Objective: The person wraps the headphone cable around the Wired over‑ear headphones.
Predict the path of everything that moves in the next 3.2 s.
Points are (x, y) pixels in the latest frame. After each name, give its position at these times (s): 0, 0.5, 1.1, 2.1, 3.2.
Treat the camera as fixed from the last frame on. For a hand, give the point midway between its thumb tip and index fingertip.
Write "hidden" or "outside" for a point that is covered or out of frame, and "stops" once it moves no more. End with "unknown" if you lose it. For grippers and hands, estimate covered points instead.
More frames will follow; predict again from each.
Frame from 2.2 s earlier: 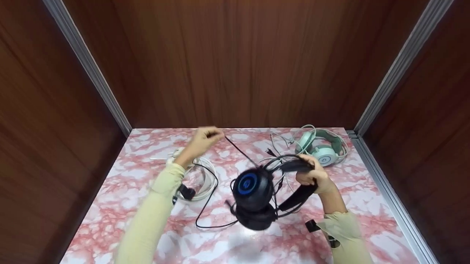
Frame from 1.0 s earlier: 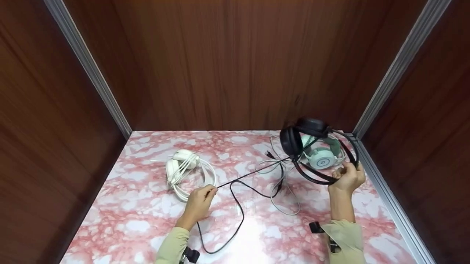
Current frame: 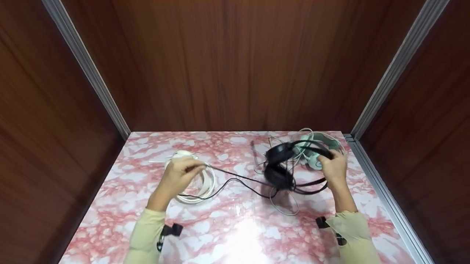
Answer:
black over-ear headphones: (295, 166) (269, 196) (275, 172) (338, 150) hidden
left hand: (209, 164) (216, 140) (238, 172) (215, 196) unknown
right hand: (322, 153) (288, 171) (311, 165) (366, 170) unknown

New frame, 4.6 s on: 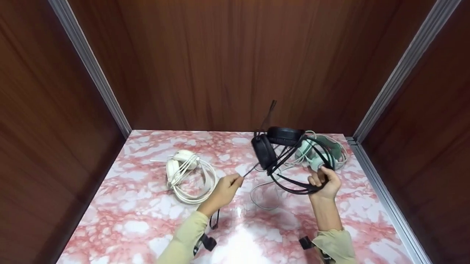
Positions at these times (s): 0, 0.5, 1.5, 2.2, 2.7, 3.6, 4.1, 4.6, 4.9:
black over-ear headphones: (291, 158) (313, 156) (336, 158) (286, 184) (272, 210) (268, 172) (267, 176) (257, 182) (252, 182)
left hand: (245, 180) (240, 198) (229, 208) (235, 154) (236, 156) (246, 189) (246, 188) (245, 188) (234, 183)
right hand: (327, 170) (345, 172) (364, 171) (314, 168) (302, 182) (308, 177) (301, 188) (284, 199) (272, 201)

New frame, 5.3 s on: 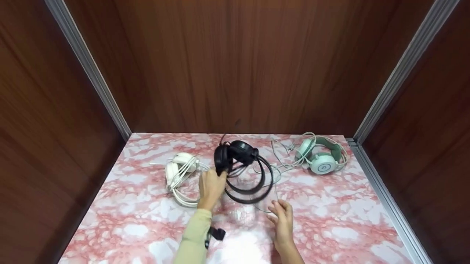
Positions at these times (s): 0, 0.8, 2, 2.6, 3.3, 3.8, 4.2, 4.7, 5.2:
black over-ear headphones: (243, 169) (231, 154) (227, 158) stops
mint green over-ear headphones: (320, 156) (320, 156) (320, 156) (320, 156) (319, 154) (320, 155) (305, 180) (281, 201) (281, 203)
left hand: (227, 170) (218, 152) (216, 165) (236, 221) (245, 218) (249, 224) (248, 223) (239, 226) (240, 228)
right hand: (279, 198) (270, 222) (267, 227) (270, 227) (325, 156) (319, 160) (302, 184) (274, 211) (307, 191)

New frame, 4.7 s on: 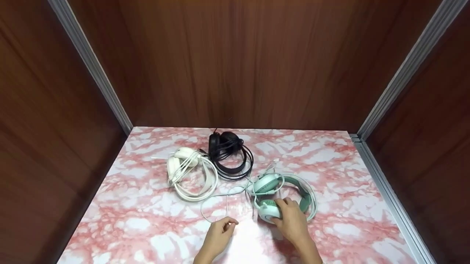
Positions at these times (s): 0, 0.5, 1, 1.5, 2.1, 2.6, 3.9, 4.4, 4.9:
mint green over-ear headphones: (283, 198) (283, 199) (284, 199) (281, 204) (281, 206) (298, 196) (286, 173) (263, 167) (311, 147)
left hand: (241, 222) (241, 224) (240, 226) (238, 227) (236, 224) (245, 206) (256, 176) (270, 175) (248, 188)
right hand: (275, 207) (309, 187) (309, 188) (307, 197) (310, 196) (319, 183) (324, 170) (301, 170) (342, 158)

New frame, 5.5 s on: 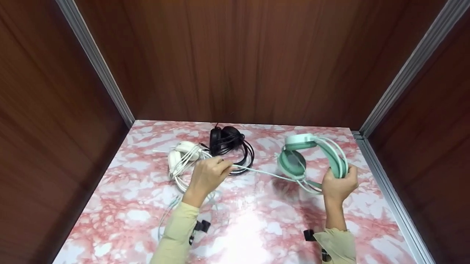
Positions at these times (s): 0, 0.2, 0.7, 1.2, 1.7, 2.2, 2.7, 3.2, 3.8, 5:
mint green over-ear headphones: (311, 161) (306, 165) (278, 186) (269, 197) (300, 160) (328, 152) (332, 151) (334, 148) (350, 144) (275, 192)
left hand: (235, 164) (233, 156) (245, 139) (242, 151) (253, 176) (247, 191) (248, 194) (242, 184) (237, 157) (251, 129)
right hand: (342, 165) (337, 164) (304, 172) (305, 178) (340, 170) (364, 168) (366, 168) (368, 164) (380, 157) (303, 173)

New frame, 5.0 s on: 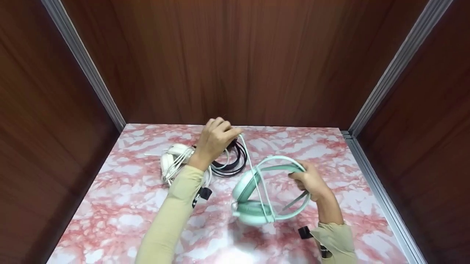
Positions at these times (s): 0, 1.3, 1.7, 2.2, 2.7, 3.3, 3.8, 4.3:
mint green over-ear headphones: (268, 191) (331, 142) (376, 148) (348, 157) (304, 171) (263, 204) (270, 210) (289, 153)
left hand: (243, 130) (224, 179) (181, 184) (172, 174) (164, 145) (187, 96) (208, 139) (228, 181)
right hand: (294, 172) (354, 170) (397, 176) (375, 170) (334, 165) (282, 181) (304, 185) (326, 164)

